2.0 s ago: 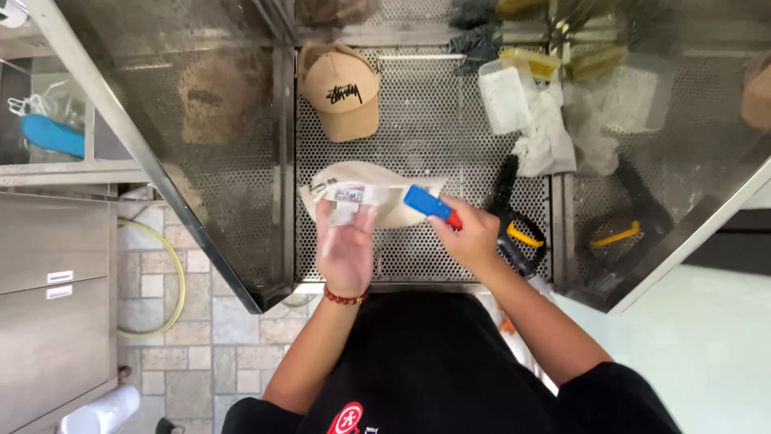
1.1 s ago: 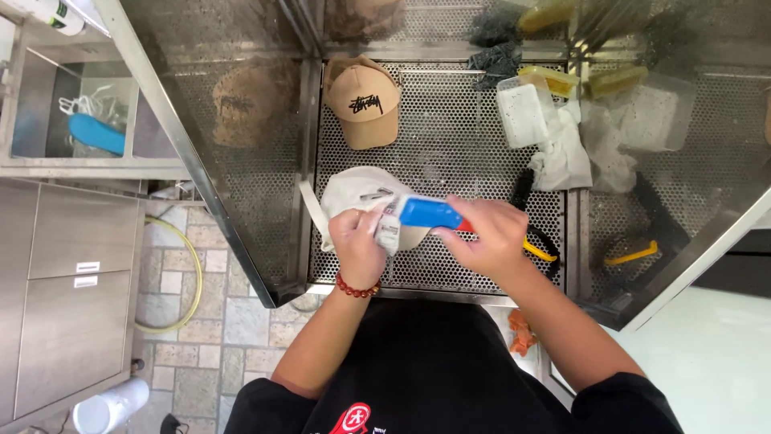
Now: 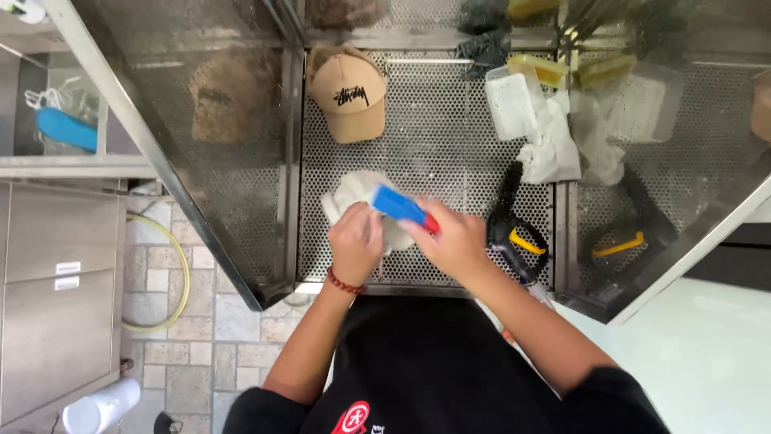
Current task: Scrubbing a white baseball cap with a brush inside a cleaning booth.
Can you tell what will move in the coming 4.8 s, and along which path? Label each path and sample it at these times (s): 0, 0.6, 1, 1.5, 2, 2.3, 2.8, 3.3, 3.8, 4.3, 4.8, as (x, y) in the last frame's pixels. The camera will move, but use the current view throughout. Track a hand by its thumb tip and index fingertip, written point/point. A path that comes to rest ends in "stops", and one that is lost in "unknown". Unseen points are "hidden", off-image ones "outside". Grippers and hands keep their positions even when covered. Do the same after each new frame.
white baseball cap: (365, 203) (383, 206) (392, 241) (403, 240) (402, 248) (406, 230) (402, 247) (416, 230) (409, 236) stops
blue scrub brush with red handle: (404, 209) (404, 180) (421, 196) (401, 202) (389, 228) (412, 198) (417, 211) (426, 188) (430, 190) (415, 205) (414, 211)
left hand: (382, 218)/(381, 217) (381, 219)/(373, 216) (377, 220)/(377, 213) (390, 224)/(389, 218) (395, 225)/(395, 225) (393, 226)/(396, 214) (389, 218)/(390, 207) (385, 222)/(396, 209) (381, 228)/(390, 215) (389, 233)/(388, 225) (385, 225)/(392, 214)
right hand: (401, 221)/(414, 200) (399, 215)/(401, 198) (420, 222)/(427, 192) (401, 190)/(409, 169) (400, 199)/(420, 186) (408, 200)/(431, 190) (424, 188)/(453, 186) (416, 186)/(440, 179) (428, 180)/(460, 182) (410, 200)/(435, 193) (421, 196)/(439, 192)

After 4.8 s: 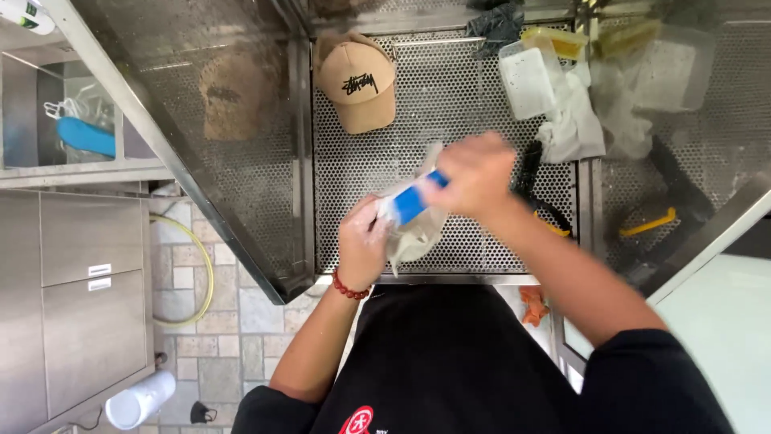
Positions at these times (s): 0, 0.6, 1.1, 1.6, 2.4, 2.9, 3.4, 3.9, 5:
white baseball cap: (414, 227) (405, 232) (408, 242) (414, 247) (420, 230) (407, 202) (394, 210) (406, 187) (405, 190)
blue scrub brush with red handle: (417, 198) (416, 213) (418, 211) (412, 211) (439, 190) (525, 88) (513, 69) (403, 210) (400, 225)
left hand: (388, 214)/(395, 202) (390, 223)/(395, 211) (381, 222)/(390, 211) (396, 223)/(401, 217) (393, 220)/(405, 214) (373, 214)/(369, 209) (357, 227)/(363, 223) (376, 214)/(382, 199) (378, 209)/(364, 190)
right hand: (423, 182)/(442, 177) (422, 180)/(448, 175) (419, 190)/(451, 191) (426, 188)/(456, 194) (444, 188)/(461, 184) (521, 102)/(539, 94) (518, 65)/(532, 65) (407, 227)/(408, 202) (400, 241)/(408, 220)

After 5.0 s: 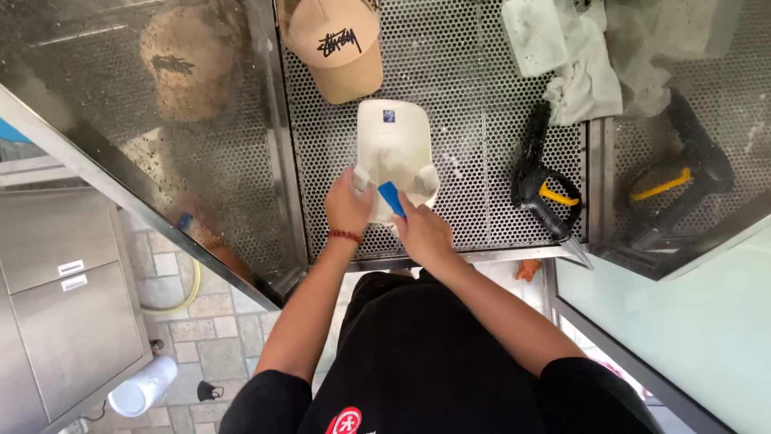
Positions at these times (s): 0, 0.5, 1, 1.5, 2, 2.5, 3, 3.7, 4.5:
white baseball cap: (395, 159) (395, 153) (390, 143) (382, 130) (392, 148) (385, 152) (378, 166) (387, 161) (387, 160)
blue scrub brush with red handle: (393, 200) (395, 175) (391, 160) (394, 156) (406, 200) (378, 177) (406, 165) (391, 196) (395, 193)
left hand: (366, 184)/(348, 164) (372, 191)/(381, 194) (372, 187)/(385, 194) (376, 190)/(385, 194) (345, 179)/(360, 173) (359, 190)/(368, 193) (364, 198)/(370, 192) (351, 220)/(344, 178) (362, 216)/(351, 181)
right hand: (394, 218)/(402, 192) (396, 194)/(403, 169) (393, 175)/(398, 157) (396, 169)/(397, 154) (413, 216)/(411, 201) (388, 196)/(386, 176) (407, 179)/(411, 160) (396, 213)/(398, 192) (395, 214)/(398, 193)

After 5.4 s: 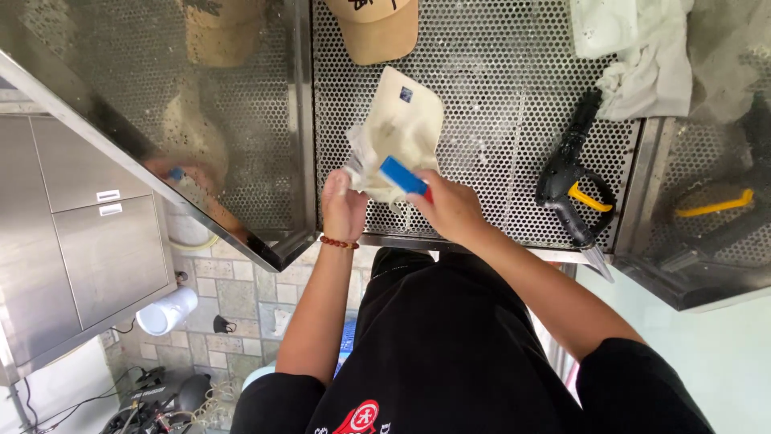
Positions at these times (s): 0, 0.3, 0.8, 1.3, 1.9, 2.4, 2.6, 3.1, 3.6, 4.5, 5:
white baseball cap: (399, 135) (392, 117) (429, 162) (416, 151) (456, 123) (455, 128) (442, 127) (427, 121) (465, 154) (406, 155) (424, 150)
blue scrub brush with red handle: (406, 178) (394, 170) (420, 182) (440, 187) (447, 149) (448, 138) (430, 148) (428, 175) (484, 156) (444, 193) (403, 204)
left hand: (346, 176)/(350, 174) (324, 162)/(344, 150) (377, 192)/(398, 183) (391, 176)/(395, 170) (419, 176)/(429, 162) (402, 161)/(431, 149) (395, 154)/(427, 142) (379, 142)/(423, 128) (410, 181)/(430, 156) (350, 176)/(392, 151) (379, 189)/(386, 151)
right hand: (409, 199)/(419, 176) (399, 190)/(405, 157) (423, 198)/(432, 190) (437, 204)/(449, 192) (444, 165)/(461, 144) (446, 161)/(461, 141) (434, 187)/(432, 173) (433, 210)/(445, 173) (436, 169)/(445, 162) (439, 219)/(471, 205) (403, 230)/(410, 186)

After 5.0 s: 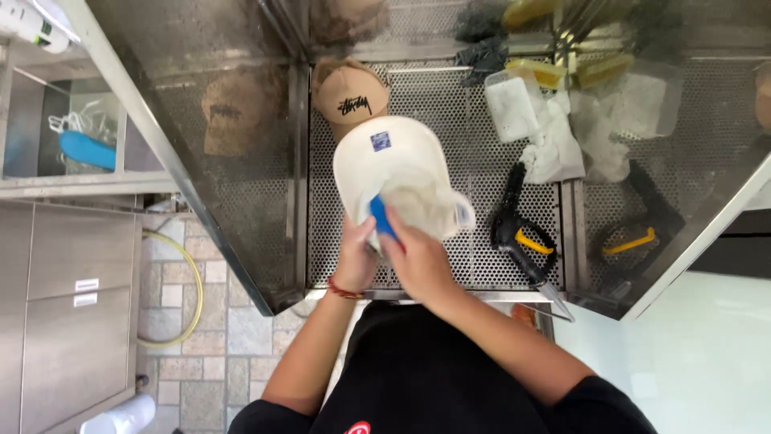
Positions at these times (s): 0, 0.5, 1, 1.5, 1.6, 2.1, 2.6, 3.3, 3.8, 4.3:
white baseball cap: (396, 183) (397, 183) (380, 180) (380, 169) (390, 163) (385, 167) (394, 168) (365, 178) (377, 219) (397, 211)
blue scrub brush with red handle: (383, 219) (388, 200) (370, 213) (394, 204) (387, 175) (383, 215) (381, 202) (518, 113) (507, 83) (481, 151)
left hand: (364, 212)/(369, 187) (341, 192)/(367, 180) (330, 163)/(357, 157) (277, 158)/(339, 128) (293, 167)/(343, 135) (300, 169)/(340, 133) (312, 164)/(353, 138) (315, 187)/(330, 166) (325, 220)/(336, 213) (358, 221)/(361, 206)
right hand: (383, 240)/(387, 205) (385, 223)/(395, 185) (381, 239)/(378, 204) (397, 233)/(406, 189) (389, 202)/(399, 159) (393, 238)/(390, 204) (392, 223)/(391, 195) (516, 127)/(533, 111) (514, 100)/(523, 91) (494, 164)/(493, 165)

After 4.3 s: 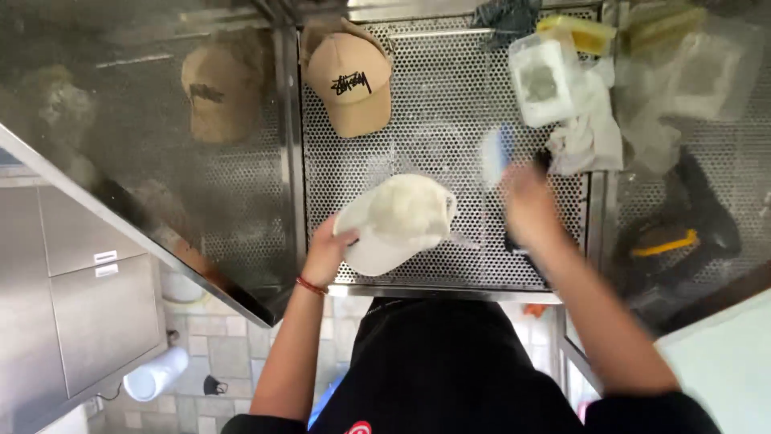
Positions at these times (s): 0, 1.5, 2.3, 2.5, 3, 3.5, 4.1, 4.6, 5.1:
white baseball cap: (398, 222) (441, 227) (412, 230) (410, 226) (411, 230) (408, 234) (395, 233) (383, 232) (390, 236)
blue scrub brush with red handle: (498, 157) (411, 227) (391, 251) (395, 243) (394, 249) (392, 257) (372, 254) (388, 248) (408, 245)
left hand: (354, 234)/(358, 215) (397, 272)/(398, 242) (369, 226)/(387, 218) (370, 224)/(389, 214) (378, 235)/(391, 217) (359, 225)/(378, 216) (349, 227)/(369, 218) (343, 220)/(366, 208) (356, 235)/(380, 220)
right hand: (511, 175)/(510, 173) (416, 234)/(411, 234) (394, 252)/(391, 251) (399, 251)/(396, 242) (413, 243)/(416, 242) (393, 245)/(384, 251) (377, 255)/(373, 247) (392, 274)/(393, 247) (408, 254)/(409, 232)

